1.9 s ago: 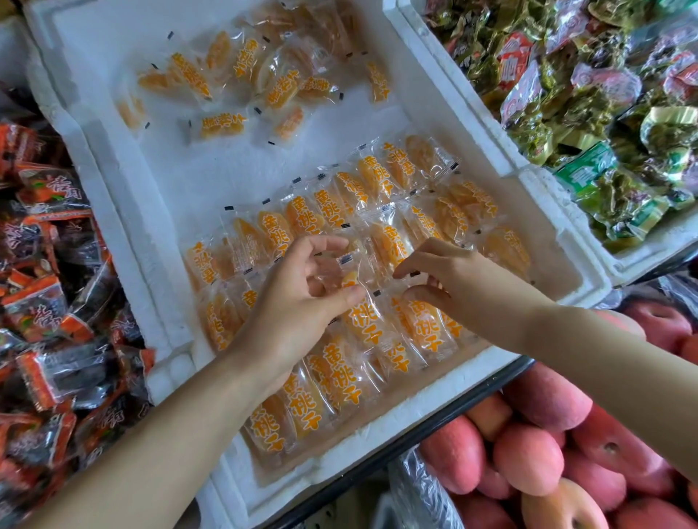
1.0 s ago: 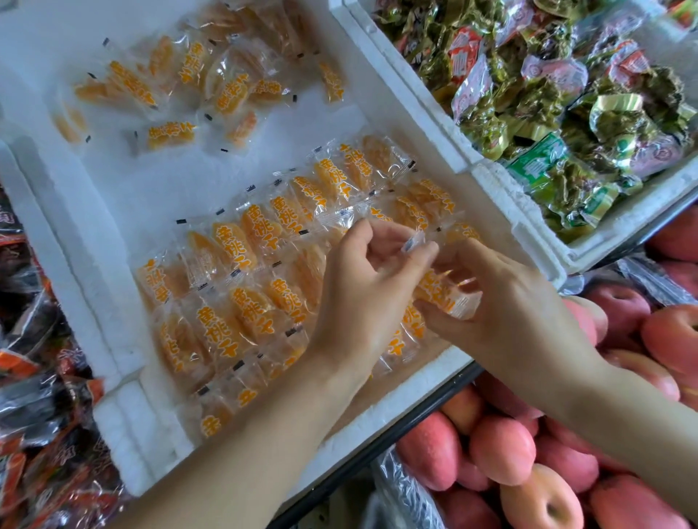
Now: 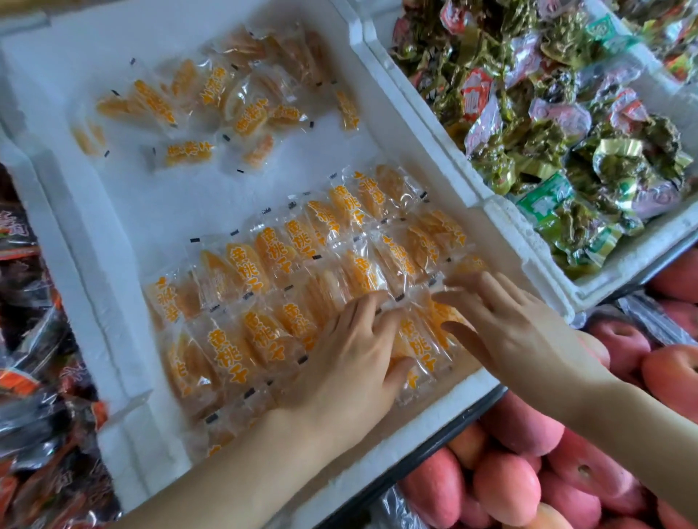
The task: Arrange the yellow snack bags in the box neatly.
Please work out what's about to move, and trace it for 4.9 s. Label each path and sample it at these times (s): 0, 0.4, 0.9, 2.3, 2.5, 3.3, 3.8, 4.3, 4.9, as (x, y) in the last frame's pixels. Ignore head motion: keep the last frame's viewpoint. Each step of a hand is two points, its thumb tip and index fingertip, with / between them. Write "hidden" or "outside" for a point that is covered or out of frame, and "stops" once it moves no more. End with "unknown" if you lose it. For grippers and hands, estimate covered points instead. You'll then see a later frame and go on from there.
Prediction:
yellow dried peach snack bag: (348, 109) (348, 109) (358, 115) (389, 167) (401, 208) (488, 269) (486, 301) (502, 287) (496, 295)
yellow dried peach snack bag: (286, 113) (286, 113) (286, 113) (343, 151) (355, 184) (377, 242) (425, 255) (436, 258) (449, 275)
yellow dried peach snack bag: (252, 116) (252, 116) (258, 108) (268, 162) (294, 177) (325, 200) (376, 206) (384, 207) (397, 225)
yellow dried peach snack bag: (189, 152) (189, 152) (205, 157) (203, 173) stops
left hand: (410, 356)/(398, 318) (300, 226)/(296, 200) (292, 153)/(255, 93) (301, 167)/(284, 158) (310, 179)/(315, 193) (385, 217)/(340, 201) (442, 212)/(378, 200) (450, 217)/(387, 205) (467, 232)/(394, 217)
right hand: (442, 312)/(438, 289) (352, 164)/(346, 150) (317, 139)/(318, 86) (354, 179)/(365, 159) (365, 220)/(375, 193) (487, 283)/(486, 259) (524, 312)/(497, 280) (488, 308)/(512, 284) (499, 272)/(490, 276)

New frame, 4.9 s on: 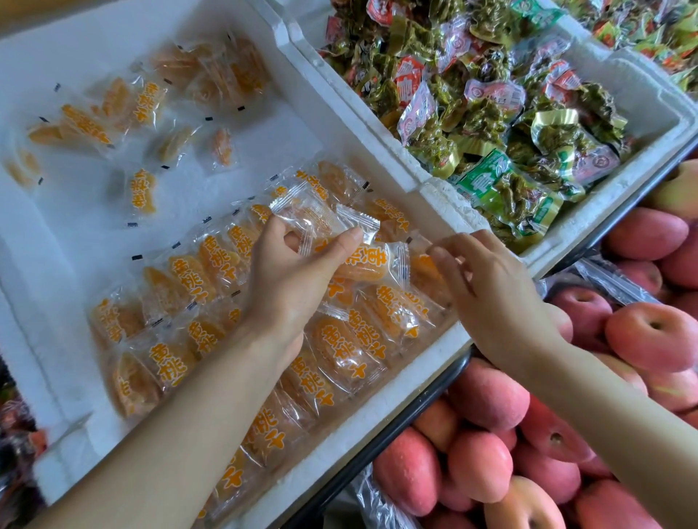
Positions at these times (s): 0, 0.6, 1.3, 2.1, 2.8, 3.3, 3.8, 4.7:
yellow dried peach snack bag: (430, 275) hidden hidden (431, 274) (420, 264) (432, 272) (435, 270) (441, 268)
yellow dried peach snack bag: (365, 260) (389, 253) (375, 233) (366, 225) (334, 215) (336, 227) (346, 220) (375, 204)
yellow dried peach snack bag: (309, 216) (342, 230) (335, 226) (343, 259) (321, 257) (328, 272) (322, 249) (339, 220)
left hand: (375, 215)/(322, 210) (401, 282)/(357, 239) (368, 245)/(352, 235) (364, 242)/(364, 233) (335, 227)/(334, 217) (343, 246)/(342, 233) (350, 269)/(340, 241) (357, 232)/(331, 193)
right hand: (429, 252)/(428, 258) (412, 230)/(424, 228) (380, 275)/(368, 257) (388, 212)/(388, 211) (405, 286)/(409, 236) (393, 258)/(396, 242) (336, 214)/(355, 242) (360, 211)/(362, 186)

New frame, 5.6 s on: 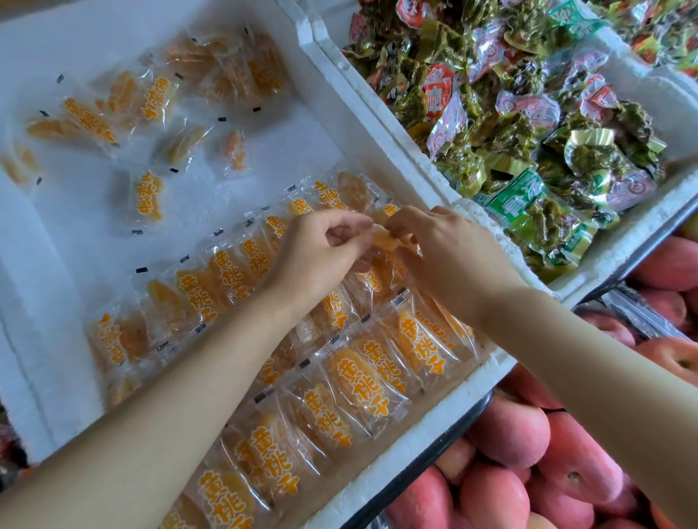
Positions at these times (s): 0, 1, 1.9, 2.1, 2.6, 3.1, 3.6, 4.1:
yellow dried peach snack bag: (380, 238) (357, 235) (384, 223) (384, 224) (379, 217) (399, 234) hidden hidden
left hand: (364, 239)/(372, 223) (332, 234)/(330, 232) (370, 259)/(351, 231) (371, 255)/(355, 218) (375, 253)/(360, 216) (378, 248)/(359, 212) (302, 215)/(295, 202) (174, 194)/(135, 175)
right hand: (392, 239)/(383, 221) (396, 225)/(388, 208) (368, 231)/(386, 203) (378, 233)/(384, 197) (361, 226)/(369, 182) (373, 235)/(393, 203) (342, 192)/(345, 177) (217, 174)/(226, 138)

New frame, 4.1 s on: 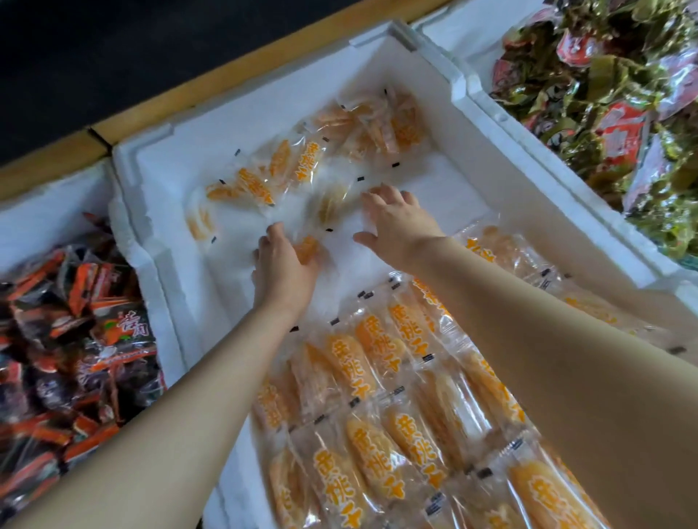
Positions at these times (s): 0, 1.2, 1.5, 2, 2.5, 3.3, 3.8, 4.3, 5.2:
yellow dried peach snack bag: (304, 250) (342, 339) (377, 363) (367, 391) (293, 409) (191, 467) (306, 446) (420, 384) (427, 423)
pinkish-yellow snack bag: (376, 202) (407, 330) (434, 387) (434, 391) (381, 446) (293, 509) stops
left hand: (317, 250)/(284, 231) (378, 321)/(377, 330) (423, 363)/(393, 365) (405, 395)/(385, 390) (327, 395)/(321, 378) (212, 455)/(210, 416) (317, 438)/(309, 415) (412, 444)/(385, 401) (370, 398)/(353, 342)
right hand: (358, 230)/(366, 195) (390, 366)/(403, 304) (422, 420)/(400, 391) (424, 428)/(410, 372) (375, 428)/(364, 374) (274, 473)/(255, 414) (324, 503)/(325, 447) (411, 347)/(418, 313) (397, 344)/(382, 321)

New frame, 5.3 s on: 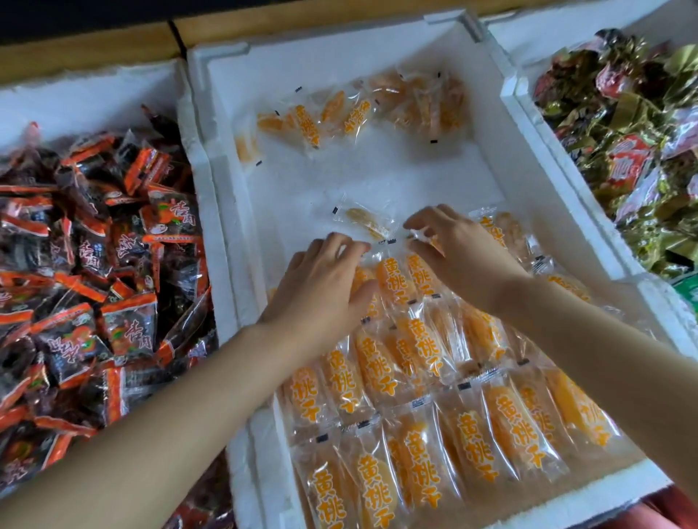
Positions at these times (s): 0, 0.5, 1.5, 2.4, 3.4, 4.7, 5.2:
pale yellow snack bag: (365, 221) (366, 201) (427, 174) (431, 184) (307, 285) (286, 281) (283, 303)
yellow dried peach snack bag: (357, 117) (357, 117) (389, 121) (363, 178) (247, 206) (231, 235) (236, 247)
yellow dried peach snack bag: (306, 125) (306, 125) (352, 121) (329, 200) (205, 251) (197, 276) (199, 286)
yellow dried peach snack bag: (333, 107) (333, 107) (371, 113) (337, 200) (222, 246) (213, 274) (218, 283)
left hand: (378, 269)/(371, 229) (330, 216)/(327, 190) (379, 144)/(362, 113) (348, 200)/(334, 180) (243, 235)/(216, 211) (235, 264)/(208, 235) (241, 274)/(211, 247)
right hand: (410, 237)/(402, 220) (368, 203)/(377, 178) (425, 175)/(441, 165) (433, 184)/(451, 170) (295, 309)/(311, 255) (281, 266)/(304, 275) (289, 258)/(292, 245)

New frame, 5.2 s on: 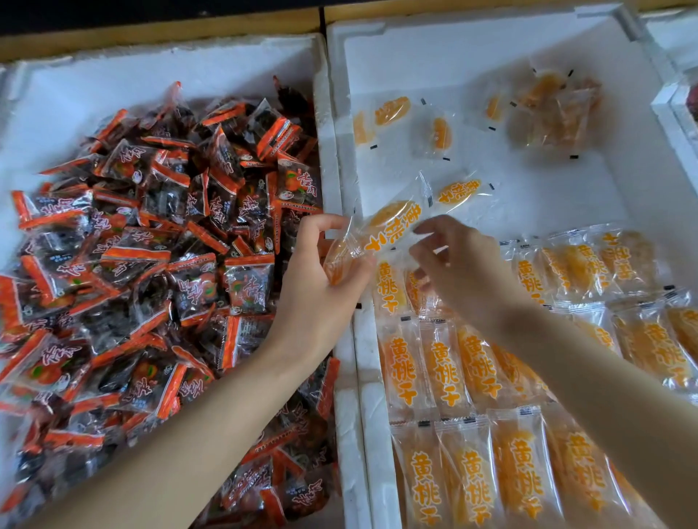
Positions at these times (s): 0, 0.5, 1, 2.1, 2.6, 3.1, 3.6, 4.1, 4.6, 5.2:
yellow dried peach snack bag: (393, 225) (451, 228) (425, 282) stops
yellow dried peach snack bag: (341, 256) (373, 276) (349, 265) (481, 310) (587, 325) (593, 322) (562, 308) (533, 290) (581, 305) (630, 343)
yellow dried peach snack bag: (358, 256) (404, 276) (379, 261) (542, 314) (647, 304) (661, 333) (681, 340) (580, 345) (638, 364) (638, 364)
left hand: (377, 251)/(359, 221) (417, 284)/(393, 242) (386, 261)/(369, 229) (527, 341)/(518, 296) (638, 341)/(639, 312) (643, 345)/(642, 298) (611, 351)/(591, 308) (554, 283)/(539, 298) (601, 325)/(585, 307) (603, 327)/(603, 283)
right hand: (410, 243)/(409, 231) (460, 211)/(440, 228) (418, 269)/(438, 253) (557, 306)/(546, 303) (651, 326)/(627, 283) (634, 354)/(667, 321) outside/(678, 343) (572, 310)/(564, 287) (631, 302)/(581, 289) (653, 371)/(668, 323)

